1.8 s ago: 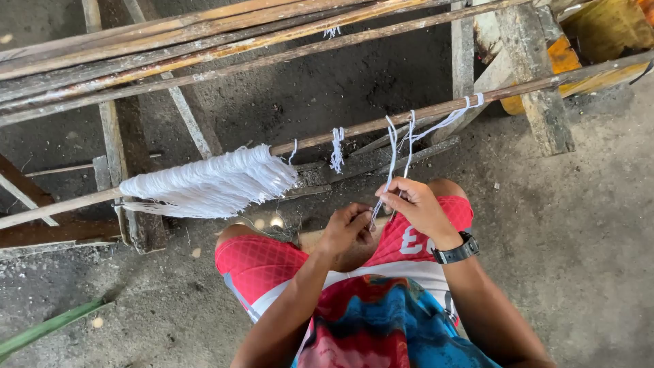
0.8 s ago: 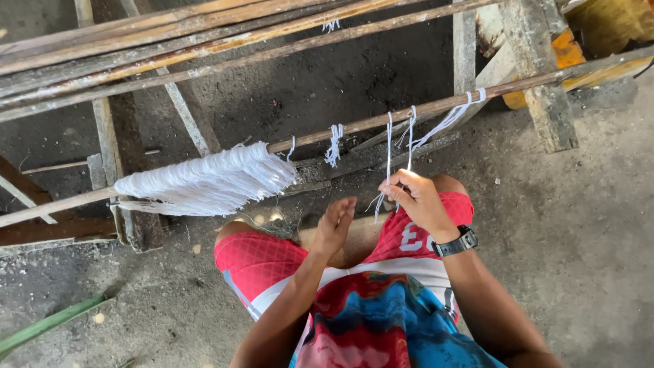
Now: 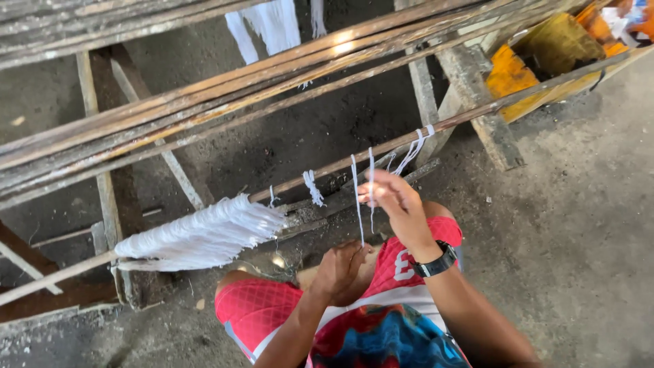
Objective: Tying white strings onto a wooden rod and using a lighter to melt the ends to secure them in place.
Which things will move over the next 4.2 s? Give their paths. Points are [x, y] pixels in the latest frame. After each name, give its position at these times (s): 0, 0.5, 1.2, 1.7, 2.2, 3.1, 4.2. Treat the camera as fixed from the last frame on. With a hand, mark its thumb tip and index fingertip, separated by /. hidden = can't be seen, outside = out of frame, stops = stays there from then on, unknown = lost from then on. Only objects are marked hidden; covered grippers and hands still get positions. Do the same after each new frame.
white string: [358, 199] [371, 186] [439, 158] hidden hidden hidden hidden
white string: [371, 189] [380, 187] [443, 159] hidden hidden hidden hidden
white string: [315, 188] [315, 188] [315, 188] [315, 188] [325, 206] [350, 192] [349, 202]
white string: hidden hidden hidden hidden hidden [295, 208] [289, 192]
left hand: [366, 248]/[371, 251] [348, 230]/[347, 227] [328, 221]/[334, 213] [296, 216]/[300, 208] [315, 202]/[317, 203] [302, 198]/[313, 201] [353, 243]/[349, 240]
right hand: [378, 189]/[368, 175] [385, 192]/[371, 182] [442, 155]/[431, 154] [343, 205]/[336, 191] [326, 202]/[322, 199] [344, 190]/[346, 189] [342, 223]/[342, 218]

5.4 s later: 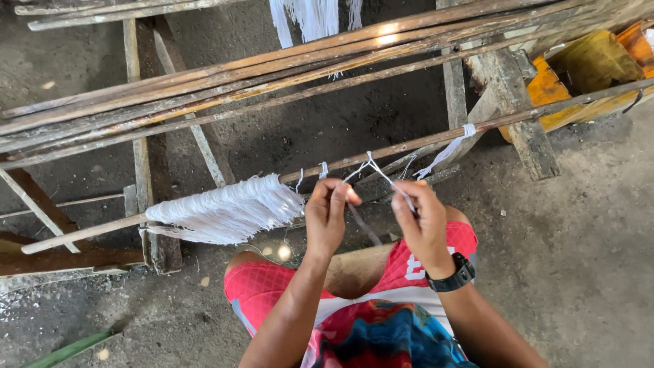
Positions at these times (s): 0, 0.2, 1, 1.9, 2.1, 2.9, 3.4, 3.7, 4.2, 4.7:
white string: [392, 184] [383, 184] [403, 185] [360, 180] [363, 183] [365, 185] [366, 185] [365, 190] [370, 194] [369, 184]
white string: [353, 176] [369, 191] [362, 178] [336, 194] [334, 196] [337, 197] [339, 198] [340, 198] [346, 199] [334, 194]
white string: [324, 171] [324, 171] [324, 171] [328, 188] [324, 190] [332, 205] [334, 206] [334, 213] [325, 196] [328, 197]
left hand: [340, 185]/[350, 190] [366, 215]/[372, 218] [365, 193]/[374, 194] [337, 197]/[335, 196] [332, 201]/[330, 199] [335, 212]/[339, 208] [341, 213]/[339, 208] [348, 222]/[349, 222] [326, 206]/[321, 203] [342, 201]/[345, 205]
right hand: [394, 199]/[392, 186] [385, 197]/[381, 198] [402, 176]/[392, 167] [336, 188]/[330, 182] [342, 189]/[338, 189] [351, 188]/[347, 183] [348, 205]/[350, 191] [347, 212]/[349, 204] [364, 203]/[358, 198] [351, 186]/[344, 173]

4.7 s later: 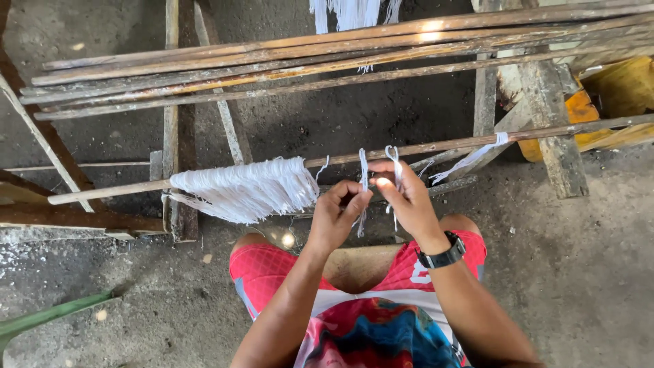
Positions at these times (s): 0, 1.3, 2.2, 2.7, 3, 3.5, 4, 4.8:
white string: [396, 179] [404, 177] [412, 184] [426, 161] stops
white string: [364, 184] [390, 177] [403, 186] [414, 161] stops
white string: hidden hidden hidden hidden [357, 168] [360, 187] [369, 201] [392, 165]
white string: [363, 184] [351, 165] [348, 167] [348, 173] [344, 169] [340, 168] [343, 168] [341, 179]
left hand: [366, 193]/[368, 197] [375, 198]/[368, 161] [353, 212]/[346, 183] [352, 210]/[348, 202] [359, 201]/[361, 195] [356, 191]/[350, 183] [352, 184]/[350, 181] [349, 193]/[353, 189]
right hand: [377, 179]/[372, 166] [392, 183]/[391, 181] [425, 174]/[419, 169] [439, 176]/[448, 160] [365, 173]/[361, 148] [354, 185]/[351, 184] [360, 195]/[359, 194] [416, 169]/[413, 159]

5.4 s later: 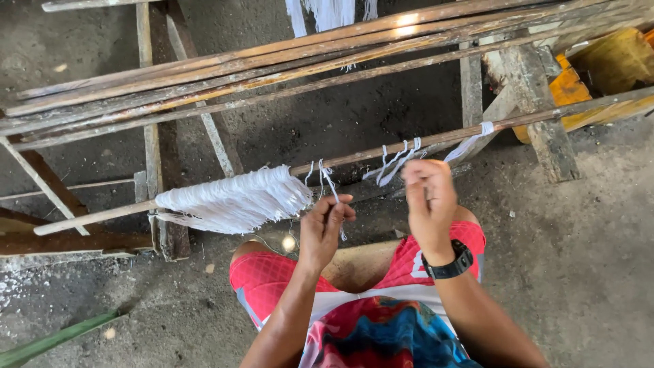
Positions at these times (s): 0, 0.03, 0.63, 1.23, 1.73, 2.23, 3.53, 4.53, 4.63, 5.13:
white string: [333, 192] [334, 191] [342, 196] [335, 196] [334, 198] [333, 200] [340, 202] [333, 192] [328, 191] [315, 186]
left hand: [339, 204]/[349, 200] [341, 206]/[351, 202] [334, 200]/[333, 182] [334, 215]/[338, 213] [329, 211]/[330, 212] [337, 210]/[341, 210] [331, 175]/[332, 156] [333, 199]/[336, 199] [324, 198]/[330, 200] [317, 208]/[326, 213]
right hand: [403, 175]/[399, 163] [393, 178]/[387, 167] [349, 205]/[343, 204] [348, 225]/[347, 220] [341, 222]/[342, 222] [346, 215]/[343, 208] [349, 225]/[341, 232] [348, 243]/[346, 246] [353, 240]/[350, 242] [340, 177]/[346, 152]

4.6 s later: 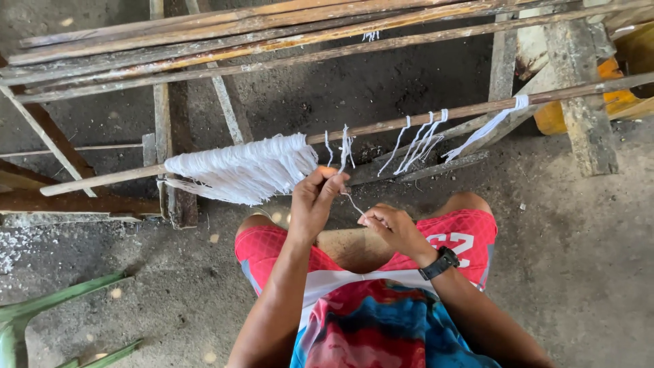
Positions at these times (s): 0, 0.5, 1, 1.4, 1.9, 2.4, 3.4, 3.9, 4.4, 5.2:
white string: [344, 169] [332, 162] [329, 174] [331, 171] [334, 168] [332, 152] [356, 98] [358, 160] [360, 164] [358, 166]
left hand: [341, 175]/[347, 178] [333, 185]/[342, 191] [323, 187]/[333, 194] [331, 187]/[334, 183] [355, 202]/[356, 202] [330, 188]/[326, 176] [319, 131]/[342, 140] [346, 199]/[364, 204] [352, 208]/[362, 204] [351, 211]/[357, 210]
right hand: [366, 221]/[362, 222] [359, 154]/[368, 128] [350, 163]/[344, 155] [349, 172]/[346, 170] [350, 172]/[352, 172] [365, 186]/[367, 183] [382, 174]/[385, 175] [373, 205]/[373, 204] [370, 209]/[367, 209] [367, 197]/[367, 199]

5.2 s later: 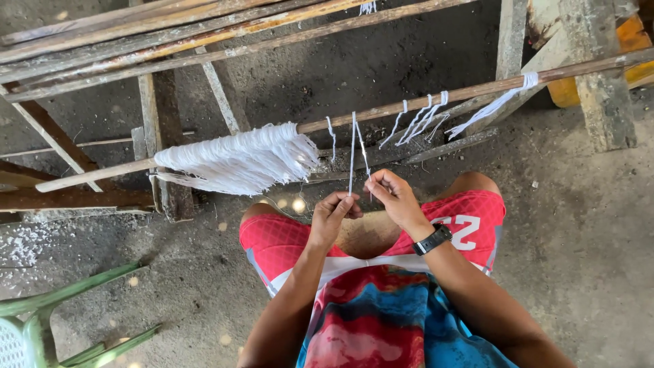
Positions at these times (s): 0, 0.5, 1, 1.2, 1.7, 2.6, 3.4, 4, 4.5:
white string: [357, 151] [356, 158] [365, 155] [364, 153] [373, 150] [366, 145] [371, 164] [360, 124] [366, 133]
left hand: [351, 198]/[358, 197] [354, 204]/[358, 200] [379, 184]/[380, 178] [379, 171]/[379, 169] [381, 181]/[380, 179] [365, 156]/[370, 163] [356, 110]/[369, 106] [361, 133]/[359, 135] [355, 139]/[360, 136]
right hand: [367, 184]/[367, 185] [357, 189]/[356, 190] [366, 188]/[367, 189] [368, 192]/[367, 194] [374, 192]/[373, 195] [375, 151]/[378, 123] [371, 197]/[369, 196] [362, 138]/[366, 142] [383, 137]/[379, 142]

